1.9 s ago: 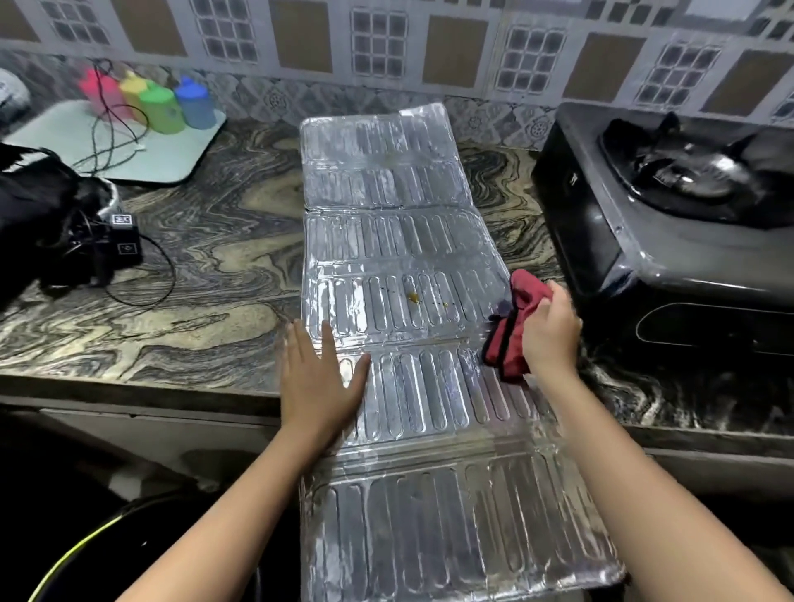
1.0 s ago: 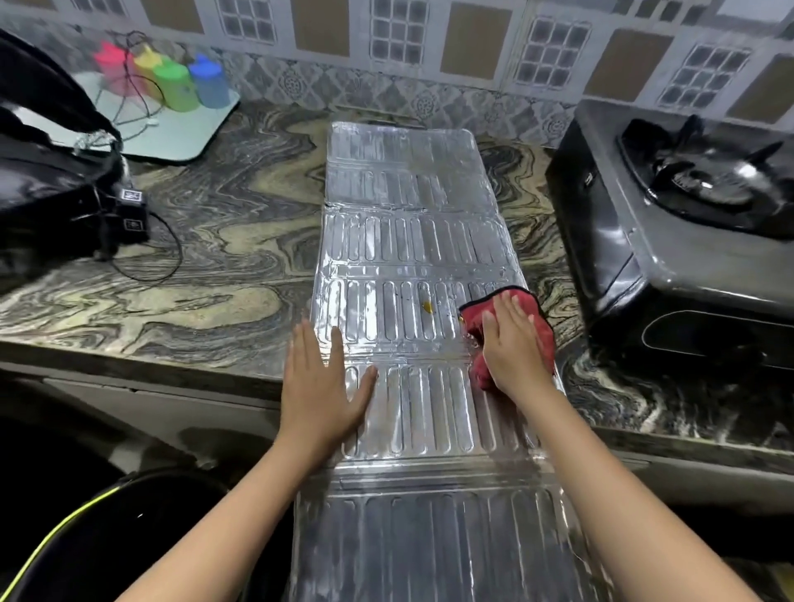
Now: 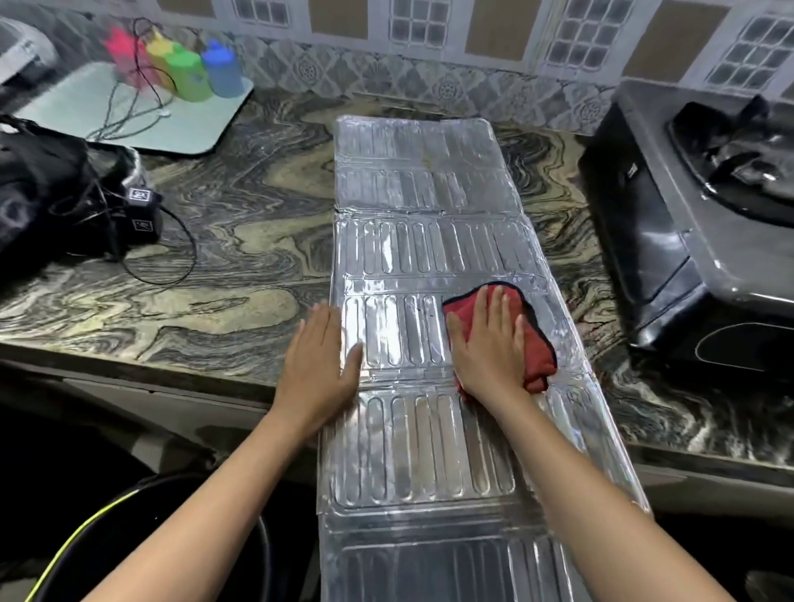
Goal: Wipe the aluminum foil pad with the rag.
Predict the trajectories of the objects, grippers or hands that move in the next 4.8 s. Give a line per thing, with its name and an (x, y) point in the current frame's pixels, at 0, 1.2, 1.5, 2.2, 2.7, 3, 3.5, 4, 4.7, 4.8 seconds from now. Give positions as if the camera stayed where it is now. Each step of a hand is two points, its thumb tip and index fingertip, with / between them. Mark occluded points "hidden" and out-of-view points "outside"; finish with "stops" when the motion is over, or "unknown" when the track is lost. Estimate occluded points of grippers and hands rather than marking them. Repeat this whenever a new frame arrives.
red rag with black trim: (500, 335) (389, 285) (431, 278) (516, 253) (482, 228) (497, 252) (429, 252) (412, 226) (504, 238) (510, 239)
left hand: (359, 344)/(335, 302) (321, 353)/(316, 307) (333, 314)/(318, 294) (364, 285)/(333, 250) (364, 285)/(335, 250) (363, 300)/(341, 257) (366, 311)/(342, 265) (366, 308)/(336, 265) (401, 223)/(367, 193) (398, 226)/(367, 199)
right hand: (449, 315)/(485, 284) (360, 269)/(364, 240) (405, 260)/(416, 233) (498, 232)/(524, 216) (458, 208)/(484, 193) (475, 231)/(502, 218) (401, 232)/(419, 211) (389, 209)/(400, 189) (486, 218)/(502, 199) (496, 218)/(512, 200)

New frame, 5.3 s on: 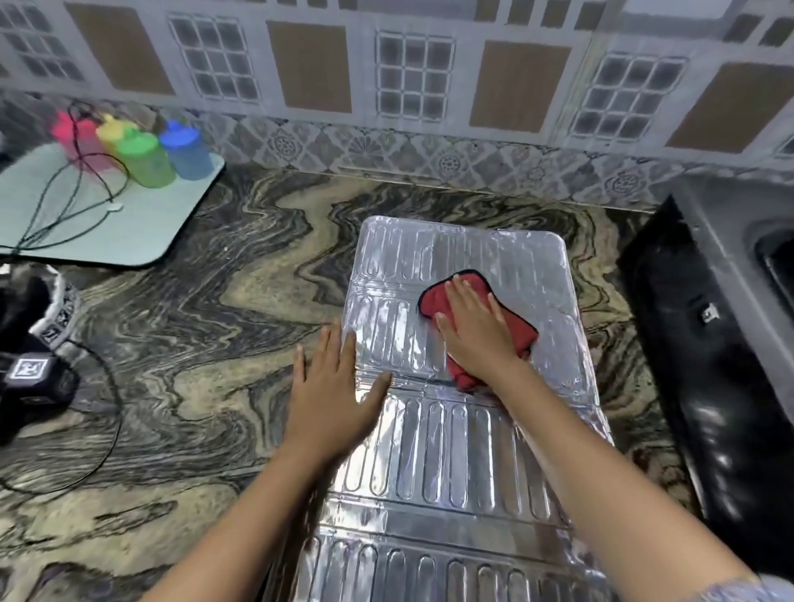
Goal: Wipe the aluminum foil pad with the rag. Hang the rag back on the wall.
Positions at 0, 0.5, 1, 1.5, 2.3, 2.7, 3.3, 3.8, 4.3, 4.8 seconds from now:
red rag with black trim: (476, 326) (392, 288) (541, 291) (458, 260) (412, 305) (418, 307) (429, 291) (431, 256) outside outside
left hand: (386, 368)/(347, 321) (383, 367)/(339, 319) (385, 368)/(340, 319) (388, 366)/(340, 317) (386, 367)/(337, 319) (384, 367)/(336, 316) (381, 348)/(344, 306) (372, 245)/(396, 202) (354, 479)/(365, 356) unknown
right hand: (439, 310)/(449, 277) (365, 273)/(369, 246) (520, 269)/(540, 249) (432, 241)/(461, 221) (381, 296)/(375, 266) (379, 295)/(378, 297) (429, 235)/(428, 233) (518, 157)/(545, 132) (395, 529)/(397, 471) outside

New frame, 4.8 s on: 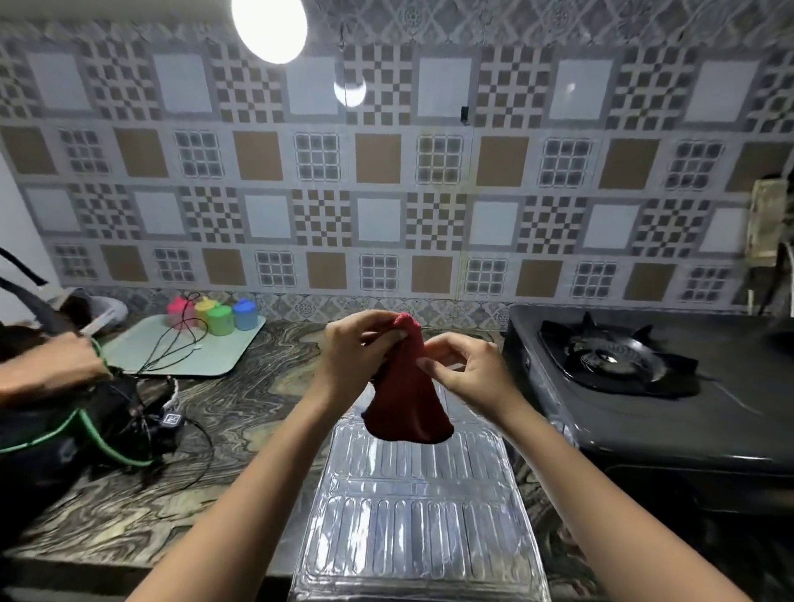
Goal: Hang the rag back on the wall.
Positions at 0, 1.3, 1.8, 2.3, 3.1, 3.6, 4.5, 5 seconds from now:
red rag with black trim: (406, 391) (618, 335) (632, 341) (603, 292) (493, 170) (462, 148) (459, 165) (459, 163)
left hand: (404, 332)/(409, 320) (622, 282)/(628, 273) (619, 281)/(629, 273) (595, 288)/(596, 267) (471, 137)/(481, 130) (440, 112)/(447, 109) (452, 147)/(451, 145) (447, 146)/(440, 148)
right hand: (419, 362)/(419, 354) (645, 291)/(645, 287) (652, 299)/(662, 287) (602, 240)/(607, 237) (512, 131)/(509, 127) (477, 106)/(473, 104) (477, 150)/(471, 136) (479, 159)/(477, 149)

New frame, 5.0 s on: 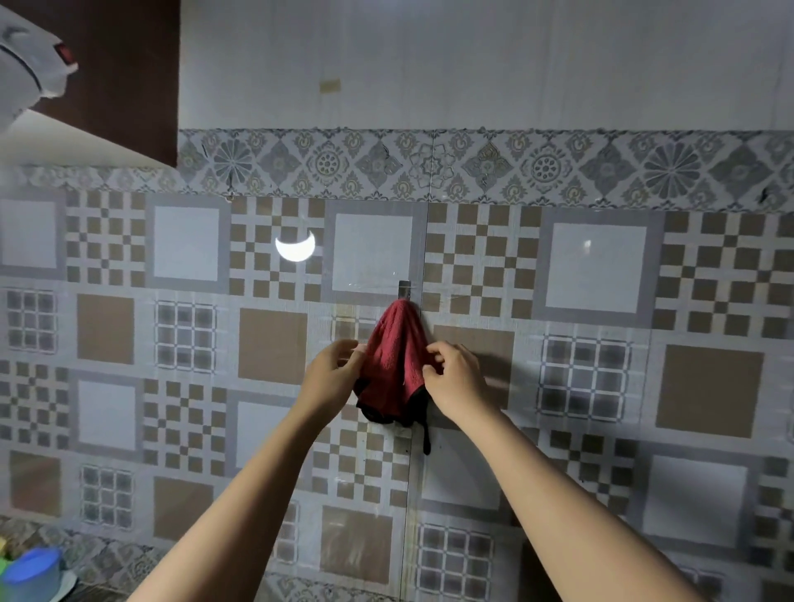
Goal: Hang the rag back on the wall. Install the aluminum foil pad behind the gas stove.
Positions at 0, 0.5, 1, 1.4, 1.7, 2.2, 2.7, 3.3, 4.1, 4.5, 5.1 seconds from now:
left hand: (365, 343)/(361, 340) (213, 529)/(180, 490) unknown
right hand: (425, 364)/(426, 344) (272, 487)/(285, 432) unknown

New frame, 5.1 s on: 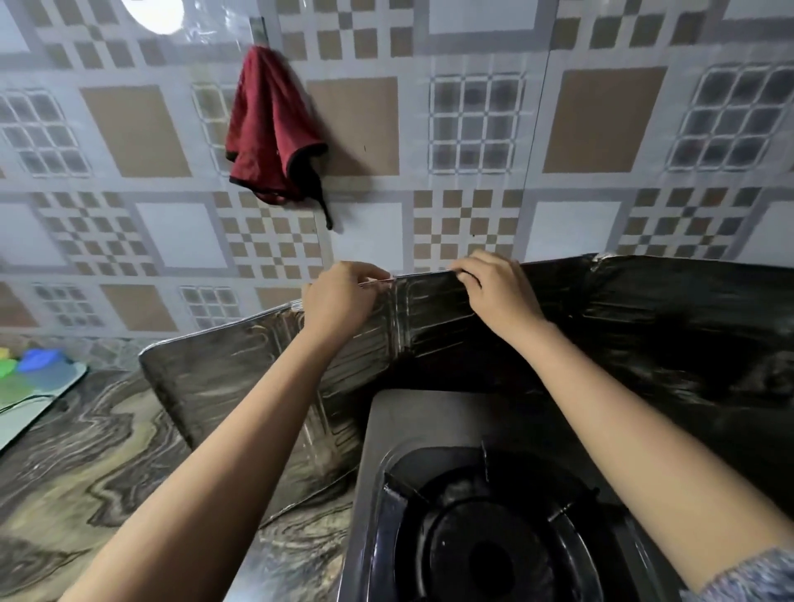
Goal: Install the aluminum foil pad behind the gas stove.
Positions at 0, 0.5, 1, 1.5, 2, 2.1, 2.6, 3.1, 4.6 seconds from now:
ribbed aluminum foil pad: (496, 341) (505, 339) (494, 334) (481, 324) (475, 329) (471, 328) (463, 318) (451, 322) (468, 321)
left hand: (384, 278)/(391, 270) (373, 326)/(403, 289) (389, 310)/(397, 290) (369, 360)/(354, 297) (365, 364)/(363, 297) (355, 362)/(353, 296) (367, 346)/(360, 285) (366, 343)/(350, 286) (475, 248)/(468, 223)
right hand: (463, 271)/(452, 262) (477, 259)/(459, 256) (419, 269)/(403, 260) (400, 260)/(393, 252) (384, 275)/(368, 264) (377, 276)/(360, 264) (372, 267)/(361, 244) (354, 289)/(341, 264) (587, 252)/(576, 234)

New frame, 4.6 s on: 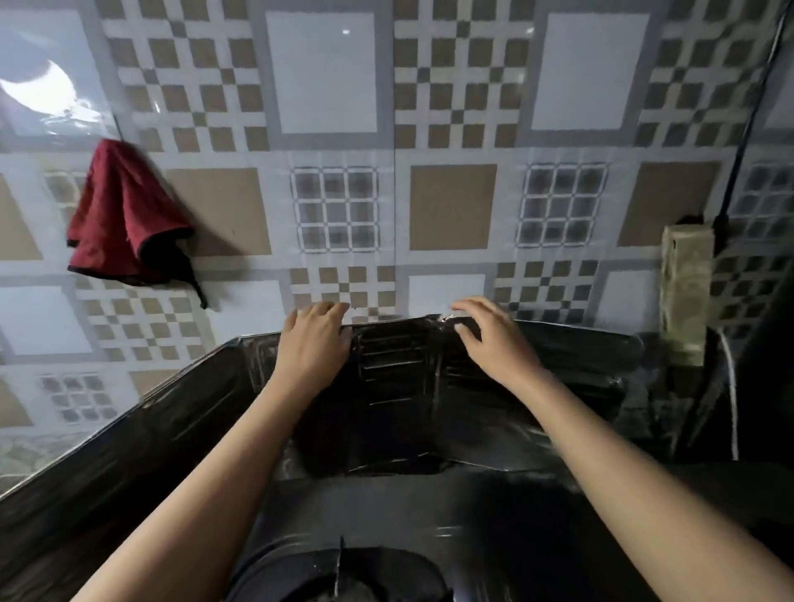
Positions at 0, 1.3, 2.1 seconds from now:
ribbed aluminum foil pad: (347, 400) (410, 406) (415, 405)
left hand: (349, 325)/(346, 300) (420, 331)/(431, 332) (432, 333)/(438, 333)
right hand: (459, 324)/(450, 306) (503, 326)/(495, 329) (494, 332)/(484, 328)

